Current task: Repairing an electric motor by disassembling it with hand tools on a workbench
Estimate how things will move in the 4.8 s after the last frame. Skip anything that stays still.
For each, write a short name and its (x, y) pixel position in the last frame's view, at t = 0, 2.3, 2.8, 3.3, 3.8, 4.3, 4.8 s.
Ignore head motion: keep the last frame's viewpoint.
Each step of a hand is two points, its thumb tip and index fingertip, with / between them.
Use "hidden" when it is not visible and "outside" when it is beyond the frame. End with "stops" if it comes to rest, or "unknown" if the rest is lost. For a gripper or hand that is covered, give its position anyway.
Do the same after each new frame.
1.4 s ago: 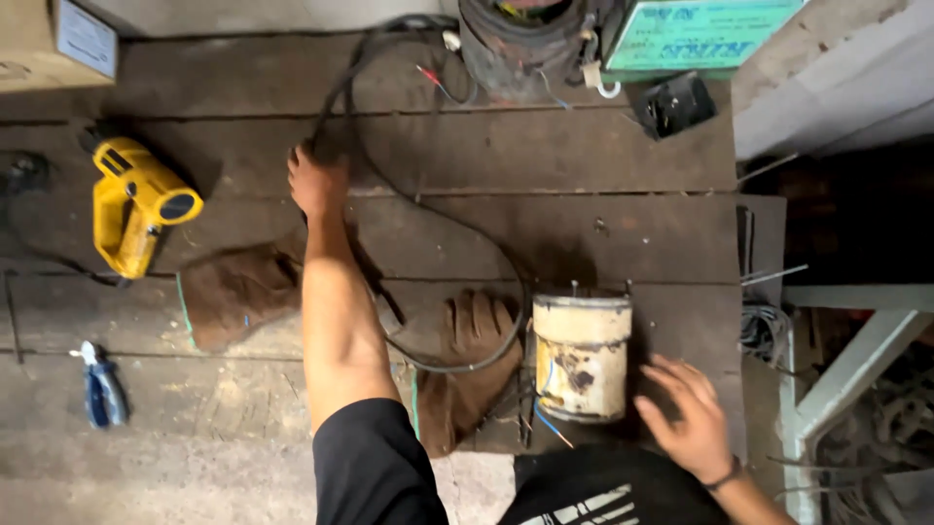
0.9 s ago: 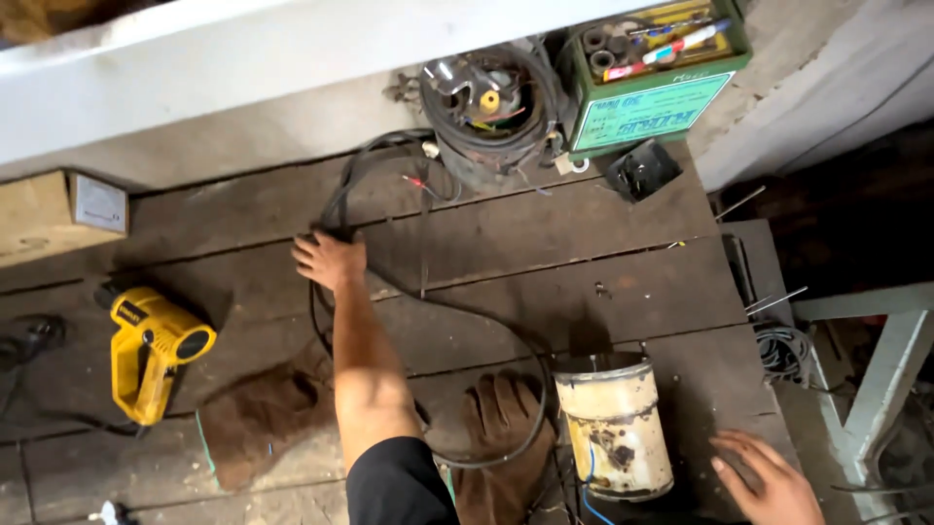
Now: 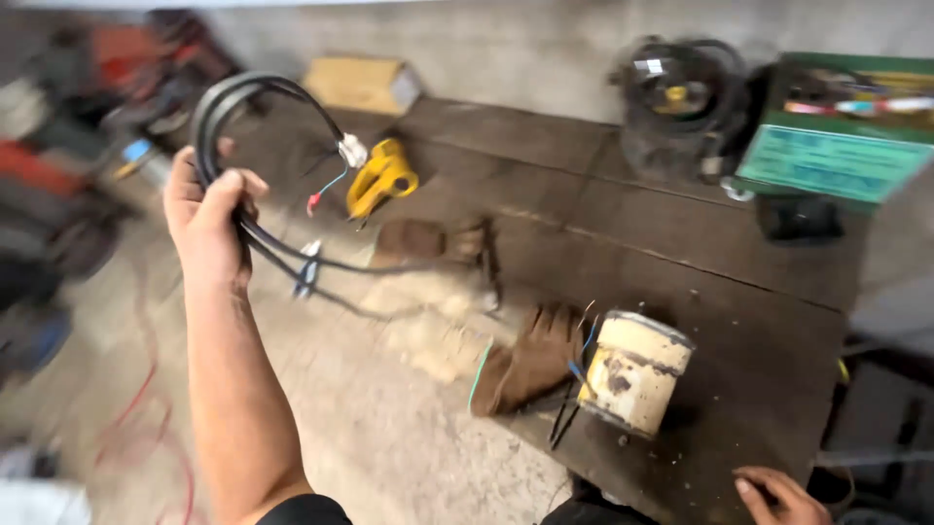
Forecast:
black power cable with plug and alligator clips: (263, 241) hidden outside outside outside outside outside
metal T-handle socket wrench: hidden outside (808, 446) (730, 367) stops
right hand: (739, 479)/(733, 468) outside (779, 445)/(769, 426) outside outside outside outside

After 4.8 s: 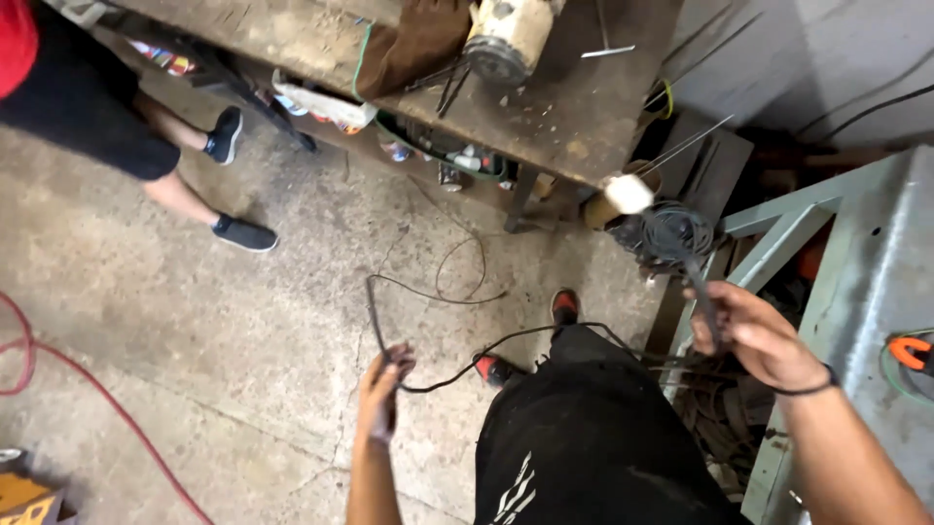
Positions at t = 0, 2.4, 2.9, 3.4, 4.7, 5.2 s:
black power cable with plug and alligator clips: (518, 335) (772, 249) (633, 246) (639, 300) (610, 320) (640, 230)
left hand: (396, 368)/(400, 347) (500, 304)/(499, 300) (527, 308)/(530, 300) (619, 294)/(619, 291) (489, 359)/(501, 346) (490, 278)/(498, 281)
right hand: (735, 332)/(692, 298) outside unknown

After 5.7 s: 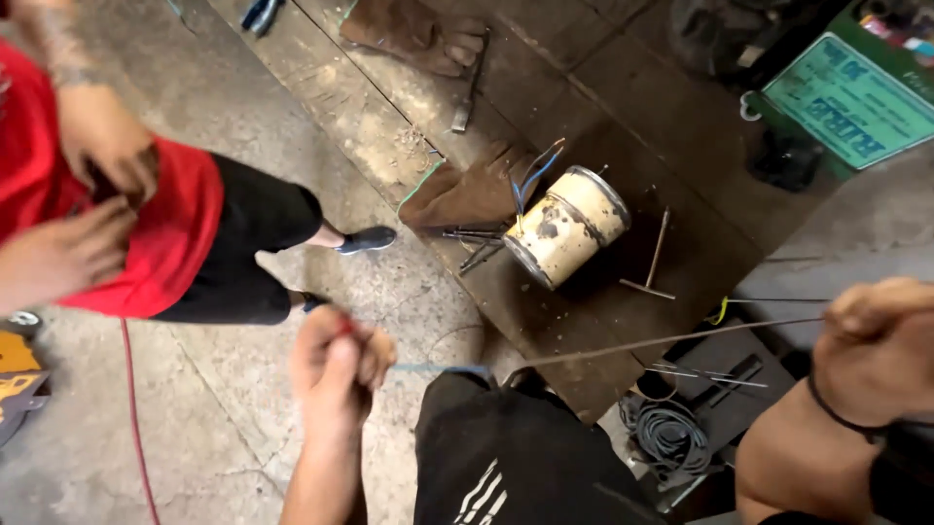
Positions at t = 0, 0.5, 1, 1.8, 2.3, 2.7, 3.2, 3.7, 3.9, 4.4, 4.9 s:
black power cable with plug and alligator clips: (584, 354) (552, 254) (519, 246) (519, 248) (519, 245) (523, 233) (526, 223) (521, 230) stops
left hand: (354, 337)/(361, 337) (464, 240)/(461, 246) (479, 258)/(472, 262) (488, 253)/(480, 259) (487, 244)/(481, 255) (468, 194)/(469, 211) (486, 169)/(484, 188) (472, 222)/(470, 236) (482, 233)/(478, 245) (486, 240)/(481, 250) (488, 241)/(483, 252)
right hand: (906, 296)/(880, 318) (604, 187)/(609, 177) (559, 151)/(565, 143) (556, 149)/(564, 139) (556, 151)/(564, 141) (558, 147)/(566, 138) (560, 146)/(569, 137) (568, 164)/(576, 155) (556, 163)/(562, 154) stops

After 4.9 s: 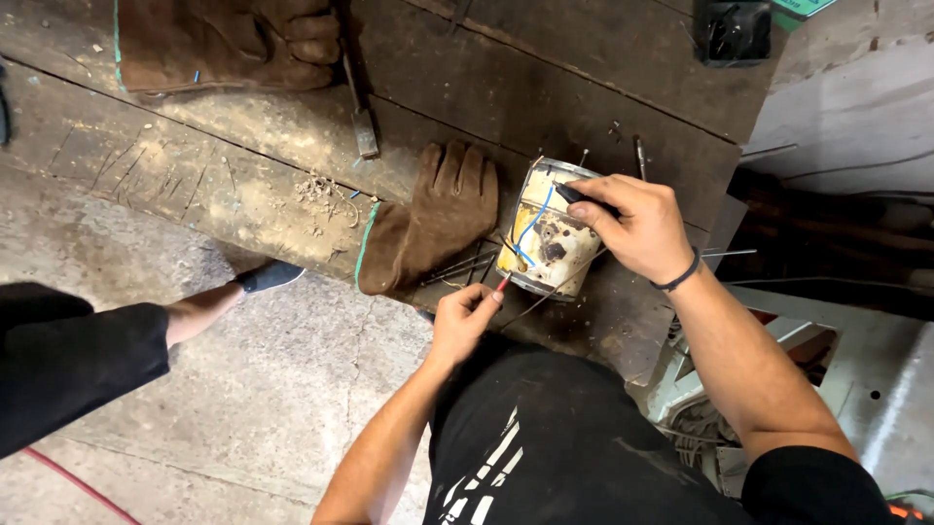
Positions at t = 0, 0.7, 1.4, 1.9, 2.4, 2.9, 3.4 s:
right hand: (571, 203)/(573, 187) (571, 202)/(572, 187) (573, 205)/(574, 189) (573, 206)/(574, 190) (575, 218)/(573, 202) (569, 281)/(556, 266) (565, 283)/(554, 268)

